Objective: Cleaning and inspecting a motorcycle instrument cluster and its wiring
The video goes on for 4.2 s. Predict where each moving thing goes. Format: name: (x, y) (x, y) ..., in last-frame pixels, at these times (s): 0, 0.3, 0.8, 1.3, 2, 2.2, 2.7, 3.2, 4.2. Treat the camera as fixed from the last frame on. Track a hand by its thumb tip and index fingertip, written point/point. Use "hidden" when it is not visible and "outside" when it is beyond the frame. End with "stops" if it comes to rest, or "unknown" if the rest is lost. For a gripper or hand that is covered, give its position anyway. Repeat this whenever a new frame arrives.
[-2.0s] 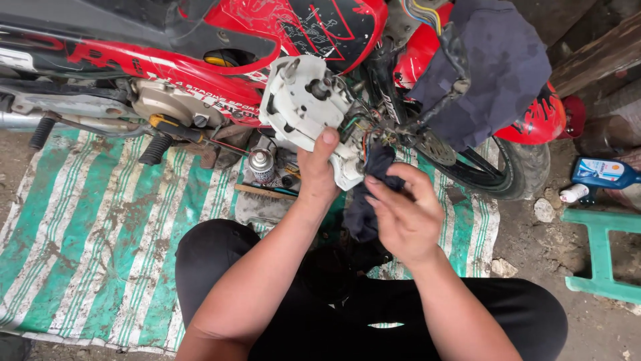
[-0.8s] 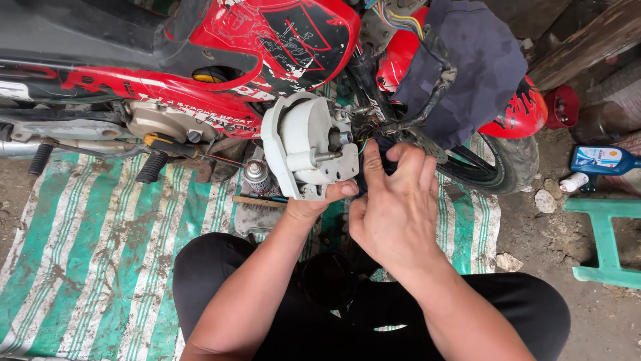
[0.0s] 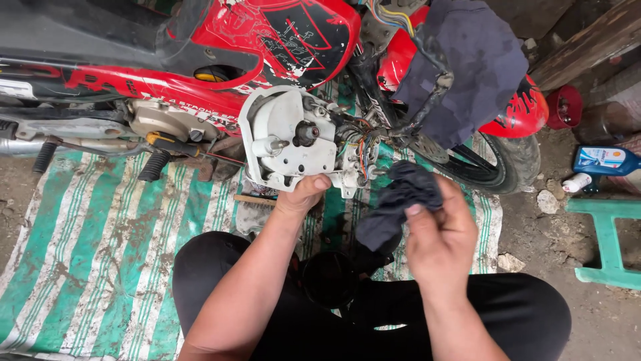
white instrument cluster with wiring: (306, 140) (304, 137) (332, 167) (339, 170) (339, 161) (344, 164) (345, 166) (344, 163) (324, 164)
small dark cleaning rag: (399, 203) (435, 176) (375, 176) (383, 179) (386, 200) (401, 200) (388, 181) (391, 185) (389, 215)
left hand: (325, 184)/(311, 138) (263, 142)/(302, 117) (279, 120)/(340, 131) (296, 111)/(350, 129) (310, 107)/(356, 131) (317, 105)/(359, 131) (327, 114)/(364, 142) (331, 122)/(360, 149) (352, 199)/(346, 181)
right hand: (410, 211)/(424, 175) (446, 184)/(450, 150) (383, 193)/(361, 164) (388, 198)/(363, 172) (391, 201)/(399, 181) (428, 199)/(424, 177) (398, 188)/(377, 165) (390, 183)/(375, 171) (399, 210)/(387, 146)

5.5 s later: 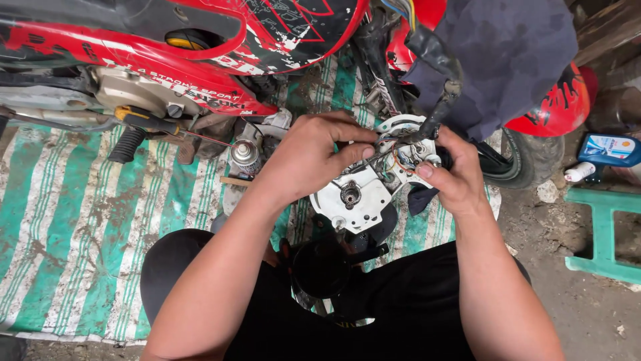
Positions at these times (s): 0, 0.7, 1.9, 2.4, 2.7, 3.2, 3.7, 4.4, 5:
white instrument cluster with wiring: (376, 175) (385, 192) (385, 193) (384, 196) (376, 184) (351, 130) (337, 161) (334, 160) (335, 149)
small dark cleaning rag: (421, 196) (427, 204) (428, 201) (428, 198) (413, 199) (423, 183) (345, 168) (352, 151) (352, 153)
left hand: (368, 151)/(378, 140) (377, 166)/(380, 162) (390, 160)/(384, 143) (375, 164)/(386, 127) (366, 153)/(360, 119) (340, 136)/(332, 110) (335, 146)/(331, 120) (337, 136)/(333, 120) (343, 125)/(333, 101)
right hand: (412, 177)/(409, 140) (421, 176)/(425, 150) (437, 183)/(423, 147) (439, 178)/(414, 128) (421, 154)/(414, 132) (445, 197)/(435, 136) (338, 135)/(331, 127) (356, 138)/(349, 123) (371, 135)/(373, 124)

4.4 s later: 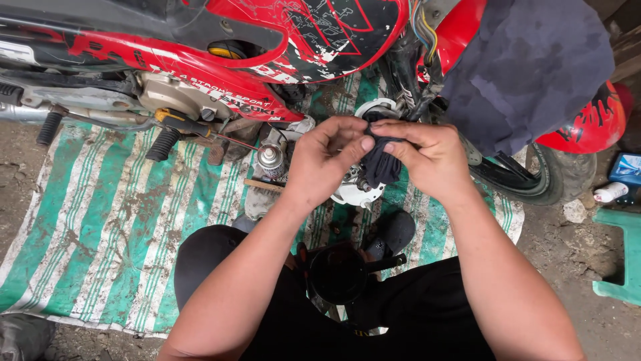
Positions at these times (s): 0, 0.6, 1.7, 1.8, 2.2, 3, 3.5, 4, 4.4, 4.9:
white instrument cluster with wiring: (363, 165) (364, 155) (410, 190) (411, 189) (395, 168) (389, 143) (381, 144) (391, 161) (387, 154) (387, 162)
small dark cleaning rag: (381, 158) (381, 160) (523, 227) (509, 248) (442, 286) (387, 199) (374, 236) (377, 241) (360, 222) (399, 252)
left hand: (367, 143)/(364, 128) (376, 132)/(365, 110) (381, 156)/(399, 146) (383, 153)/(403, 142) (394, 156)/(384, 129) (393, 168)/(375, 103) (369, 165)/(364, 105) (357, 140)/(372, 104) (356, 150)/(366, 105) (360, 134)/(378, 96)
right hand: (384, 146)/(379, 132) (400, 143)/(402, 133) (496, 211)/(481, 173) (480, 237)/(461, 193) (478, 338)/(431, 243) (376, 230)/(390, 205) (358, 240)/(365, 199) (361, 274)/(365, 249) (344, 237)/(369, 198) (404, 283)/(400, 250)

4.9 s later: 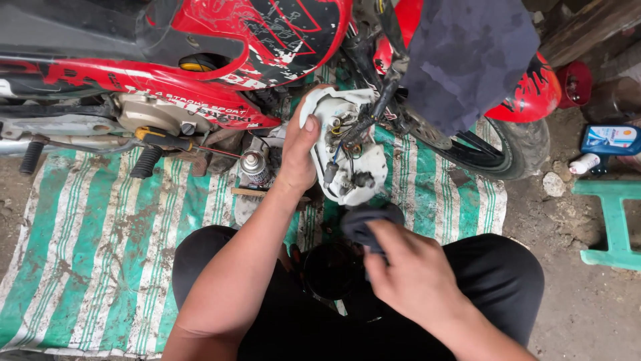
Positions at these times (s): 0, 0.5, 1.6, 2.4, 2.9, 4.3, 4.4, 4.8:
white instrument cluster with wiring: (346, 145) (345, 154) (353, 176) (353, 169) (351, 177) (337, 163) stops
small dark cleaning rag: (367, 227) (370, 196) (419, 209) (376, 193) (422, 197) (398, 186) (391, 187) (389, 193)
left hand: (315, 121)/(332, 89) (316, 121)/(337, 104) (327, 109)/(360, 120) (336, 116)/(361, 115) (323, 114)/(361, 123) (331, 109)/(349, 108) (332, 105)/(349, 115) (339, 107)/(354, 113)
right hand: (376, 255)/(367, 224) (402, 221)/(383, 200) (446, 248)/(423, 210) (387, 216)/(379, 186) (416, 211)/(414, 181) (397, 180)/(412, 147) (387, 169)/(385, 160) (374, 161)/(369, 156)

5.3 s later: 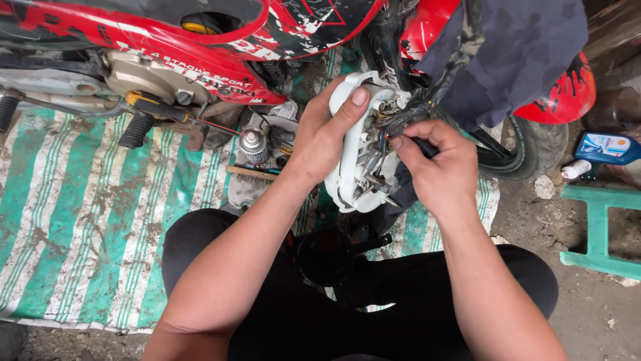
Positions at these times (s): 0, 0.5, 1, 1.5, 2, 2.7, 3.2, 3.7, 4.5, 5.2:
white instrument cluster with wiring: (366, 143) (367, 140) (357, 144) (363, 145) (352, 141) (349, 145) (352, 147) (350, 155) (363, 152) (367, 155)
small dark cleaning rag: (406, 186) (430, 180) (412, 182) (413, 153) (411, 187) (409, 222) hidden hidden hidden hidden
left hand: (368, 93)/(372, 82) (364, 105)/(367, 76) (336, 87)/(356, 83) (363, 94)/(373, 88) (335, 83)/(353, 84) (330, 96)/(350, 82) (325, 91)/(346, 98) (332, 90)/(348, 100) (352, 74)/(368, 89) (350, 79)/(373, 96)
right hand: (395, 144)/(401, 135) (388, 138)/(399, 143) (405, 162)/(412, 150) (395, 144)/(403, 137) (401, 158)/(380, 129) (403, 216)/(382, 204) (329, 258)/(330, 253) (319, 273)/(325, 274) (313, 263)/(319, 261) (319, 269)/(324, 271)

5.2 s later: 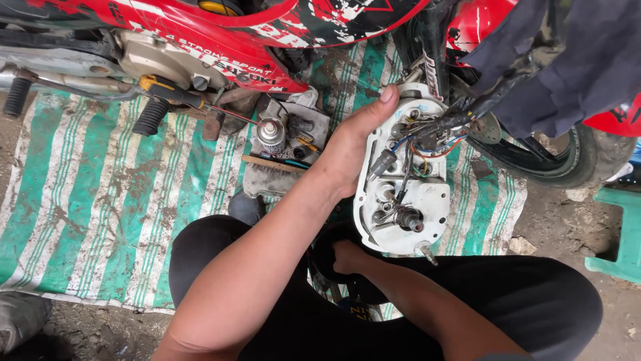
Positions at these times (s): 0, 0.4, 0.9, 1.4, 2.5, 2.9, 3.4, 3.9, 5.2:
white instrument cluster with wiring: (406, 172) (417, 179) (408, 188) (406, 186) (393, 194) (400, 191) (377, 164) (375, 156) (398, 168)
small dark cleaning rag: hidden hidden hidden hidden hidden hidden (413, 248) (504, 201) (538, 214)
left hand: (397, 87)/(415, 100) (399, 83)/(432, 107) (391, 92)/(429, 119) (385, 96)/(419, 119) (373, 105)/(414, 122) (387, 102)/(422, 120) (396, 107)/(378, 89) (402, 112)/(373, 86) (377, 133)/(388, 95)
right hand: (331, 261)/(337, 263) (320, 257)/(334, 257) (323, 266)/(336, 248) (316, 251)/(333, 263) (317, 245)/(316, 245) (323, 269)/(323, 268) (412, 262)/(402, 247) (526, 211)/(539, 193) (556, 217)/(570, 175)

